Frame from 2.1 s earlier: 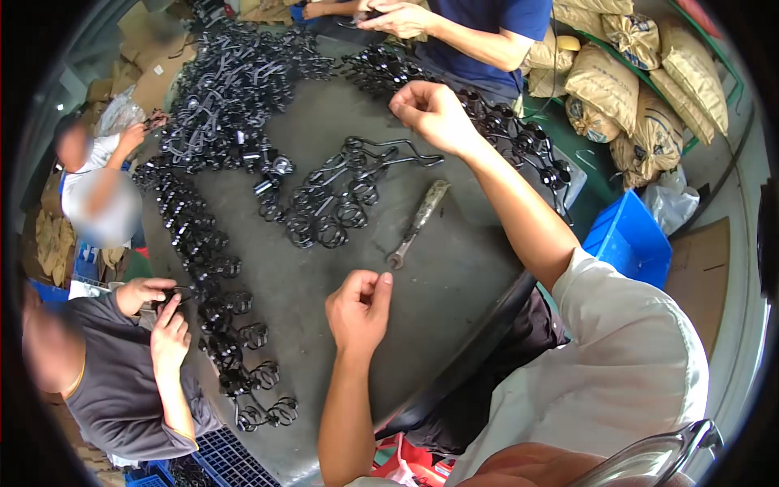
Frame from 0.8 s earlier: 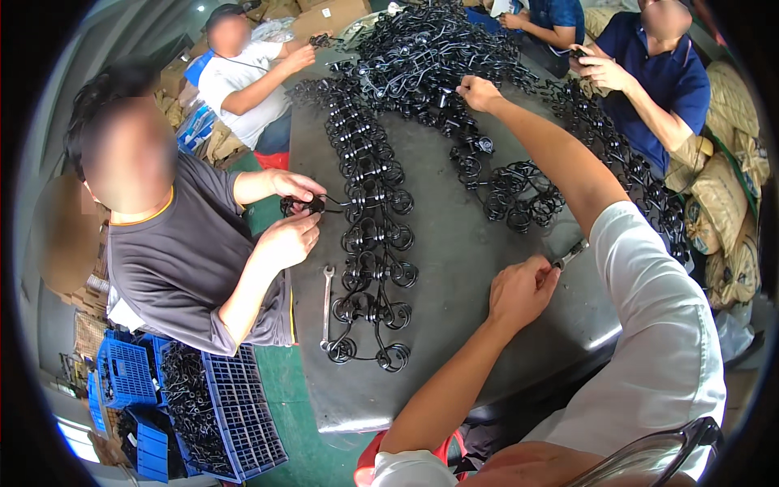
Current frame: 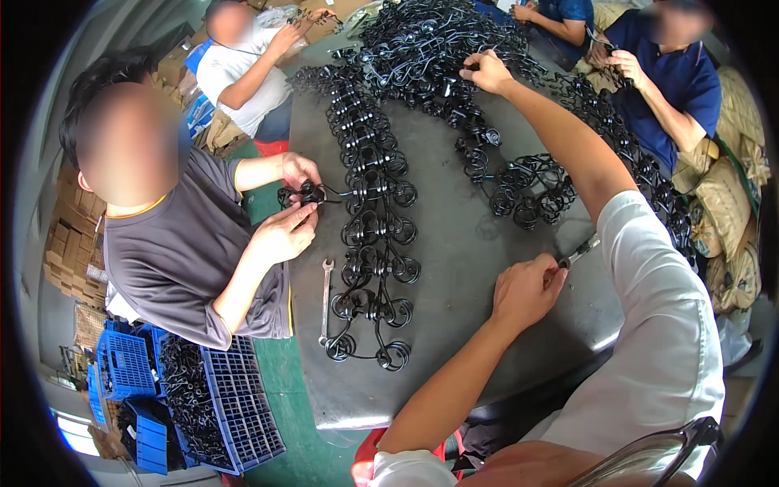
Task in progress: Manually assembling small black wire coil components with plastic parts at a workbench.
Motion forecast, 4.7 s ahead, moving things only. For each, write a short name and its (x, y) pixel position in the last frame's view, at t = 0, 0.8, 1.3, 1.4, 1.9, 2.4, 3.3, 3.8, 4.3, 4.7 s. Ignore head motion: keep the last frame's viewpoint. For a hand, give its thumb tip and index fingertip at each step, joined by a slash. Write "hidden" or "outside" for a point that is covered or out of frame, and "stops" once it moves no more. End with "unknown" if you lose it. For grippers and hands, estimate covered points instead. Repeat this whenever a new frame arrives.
black wire frame with two coil springs: (569, 180) (569, 180) (569, 180) (569, 180) (564, 175) (566, 176) (581, 165) (573, 200) (581, 200) (582, 207)
left hand: (563, 272)/(552, 274) (562, 273)/(549, 273) (562, 273)/(549, 275) (563, 272)/(549, 275) (559, 271)/(545, 274) (560, 269)/(545, 273) (554, 263)/(540, 269) (553, 239)/(538, 202) (553, 216)/(551, 174) (554, 212)/(546, 177)
right hand: (464, 69)/(465, 59) (459, 69)/(460, 62) (503, 110)/(508, 107) (536, 135)/(547, 129) (582, 194)/(585, 182) (586, 195)/(585, 184) (604, 169)/(612, 159) (595, 221)/(585, 210) (601, 214)/(598, 204) (602, 237)/(603, 222)

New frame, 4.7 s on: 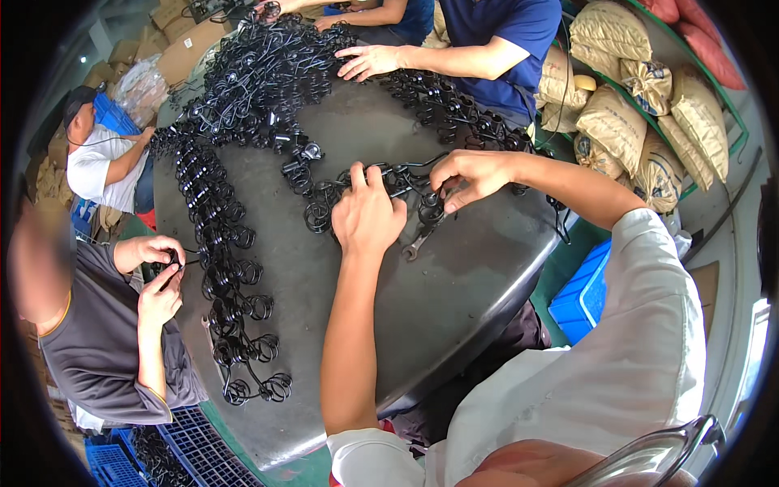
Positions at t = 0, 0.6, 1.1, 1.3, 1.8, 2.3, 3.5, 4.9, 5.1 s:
black wire frame with two coil springs: (421, 189) (420, 156) (450, 147) (460, 210) (385, 258) (302, 254) hidden (411, 289) (411, 289)
black metal clamp with bolt: hidden hidden hidden hidden hidden hidden hidden (395, 180) (367, 231)
tangled bunch of black wire spring frames: (359, 195) (355, 197) (359, 194) (364, 191) (344, 204) stops
left hand: (389, 205)/(371, 174) (389, 194)/(365, 168) (391, 199)/(373, 169) (394, 202)/(377, 176) (350, 224)/(392, 243) (258, 256)/(278, 261) (308, 187)/(335, 193) (370, 261)/(362, 270) (346, 250)/(352, 233)
right hand: (448, 212)/(445, 197) (445, 175)/(456, 173) (481, 166)/(483, 157) (488, 213)/(486, 207) (439, 298)/(426, 272) (239, 168)/(243, 166) (303, 116)/(295, 109) (398, 163)/(403, 172) (381, 239)/(380, 216)

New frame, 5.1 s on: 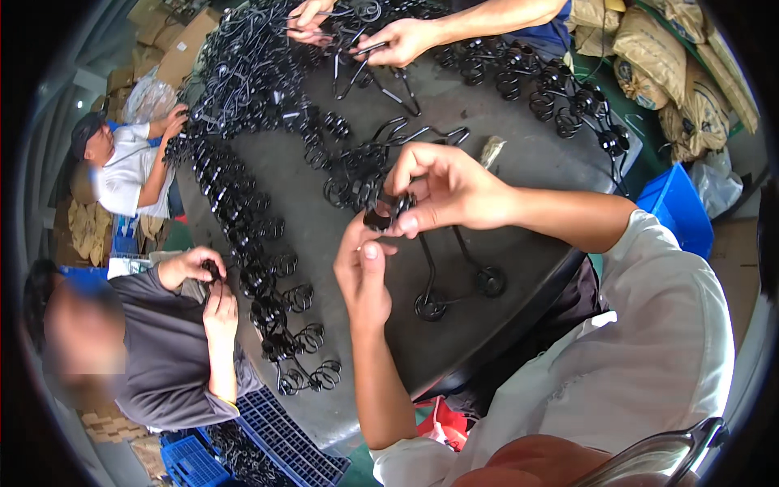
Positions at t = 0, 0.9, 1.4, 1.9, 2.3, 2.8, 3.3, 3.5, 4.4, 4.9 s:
black wire frame with two coil springs: (453, 262) (453, 262) (465, 271) (444, 276) (450, 277) stops
black metal clamp with bolt: (389, 212) (327, 240) (320, 242) (309, 240) (381, 241) (375, 253) (373, 257) (375, 255) (380, 247) (375, 245)
left hand: (369, 239)/(377, 212) (290, 267)/(311, 221) (280, 260)/(306, 223) (270, 259)/(302, 237) (362, 256)/(372, 231) (360, 275)/(360, 245) (352, 273)/(358, 260) (356, 269)/(362, 259) (356, 256)/(367, 249) (343, 253)/(365, 250)
right hand: (406, 222)/(401, 194) (418, 212)/(442, 198) (456, 230)/(448, 220) (423, 249)/(422, 233) (398, 227)/(427, 237) (406, 250)/(421, 235) (399, 253)/(409, 242) (396, 250)/(408, 241) (403, 240)/(399, 235) (400, 238)/(397, 233)

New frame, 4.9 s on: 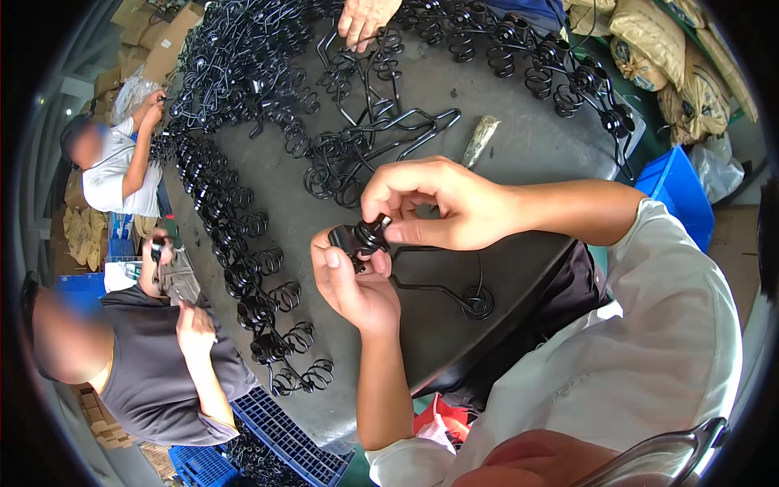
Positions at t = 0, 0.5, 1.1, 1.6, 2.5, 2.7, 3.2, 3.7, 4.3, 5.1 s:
black metal clamp with bolt: (359, 239) (352, 240) (358, 240) (319, 245) (322, 243) (322, 243) (378, 236) (373, 221) (364, 208) (371, 210)
small black nut: (386, 224) (406, 196) (409, 205) (412, 212) (416, 207) (416, 207) (416, 207) (416, 207) hidden hidden
small black clamp washer plate: hidden hidden (379, 232) (393, 234) (417, 238) stops
left hand: (323, 249)/(349, 243) (315, 248)/(345, 242) (314, 245)/(353, 239) (279, 250)/(316, 247) (280, 242)/(319, 243) (278, 245)/(322, 243) (320, 239)/(364, 215) (340, 227)/(357, 198) (356, 228)/(347, 188) (371, 228)/(353, 215)
right hand: (385, 230)/(382, 224) (390, 186)/(380, 192) (390, 247)/(393, 230) (420, 211)/(432, 192) (438, 191)/(422, 182) (438, 190)/(425, 178) (394, 255)/(350, 214) (393, 233)/(355, 201) (387, 213)/(385, 195) (392, 212)/(390, 190)

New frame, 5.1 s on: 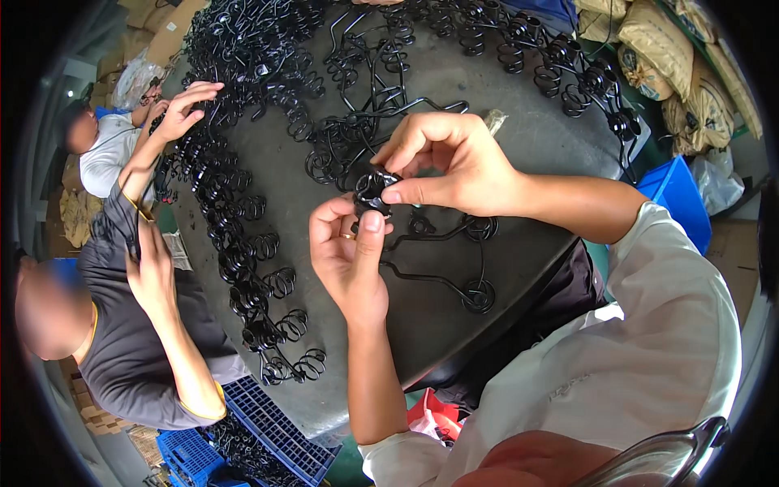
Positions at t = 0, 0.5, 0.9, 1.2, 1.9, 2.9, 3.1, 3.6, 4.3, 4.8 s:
black metal clamp with bolt: (375, 194) (388, 205) (407, 180) (386, 209) (403, 236) (424, 278) (417, 274) (420, 270) (406, 261) (405, 258)
left hand: (374, 211)/(356, 198) (380, 223)/(366, 209) (384, 207)/(368, 193) (371, 225)/(354, 213) (393, 253)/(372, 246) (427, 286)/(404, 286) (419, 282)/(397, 281) (426, 284)/(399, 280) (412, 286)/(394, 285) (410, 288)/(392, 286)
right hand: (397, 197)/(396, 173) (401, 207)/(405, 179) (411, 198)/(368, 167) (390, 242)/(364, 210) (414, 259)/(395, 236) (442, 282)/(422, 279) (437, 279)/(413, 277) (440, 275)/(410, 278) (427, 262)/(403, 259) (425, 257)/(398, 255)

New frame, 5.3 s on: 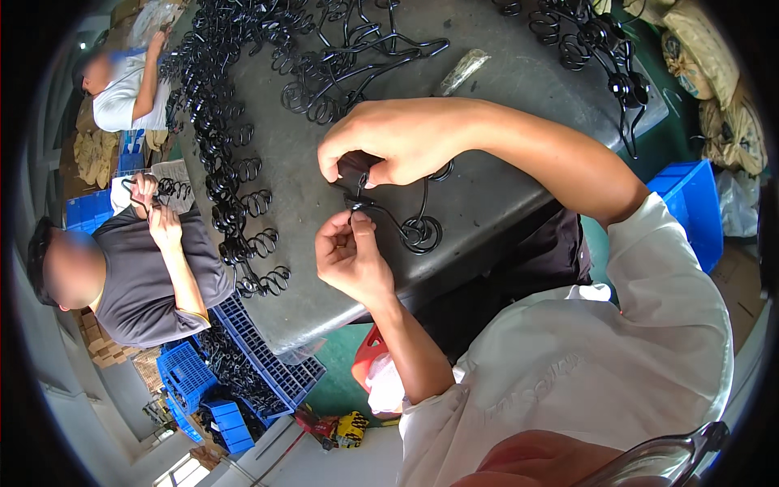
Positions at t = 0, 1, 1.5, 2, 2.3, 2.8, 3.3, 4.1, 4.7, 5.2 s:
black metal clamp with bolt: (358, 175) (357, 178) (358, 176) (361, 176) (356, 186) (353, 186) (351, 187) (350, 195) (351, 198) (352, 201)
right hand: (373, 180)/(345, 174) (382, 162)/(342, 168) (384, 161)/(345, 163) (387, 160)/(352, 161) (377, 171)/(342, 170) (368, 175)/(333, 178) (369, 176)/(337, 179) (367, 182)/(335, 182) (371, 189)/(342, 188) (371, 201)/(340, 199)

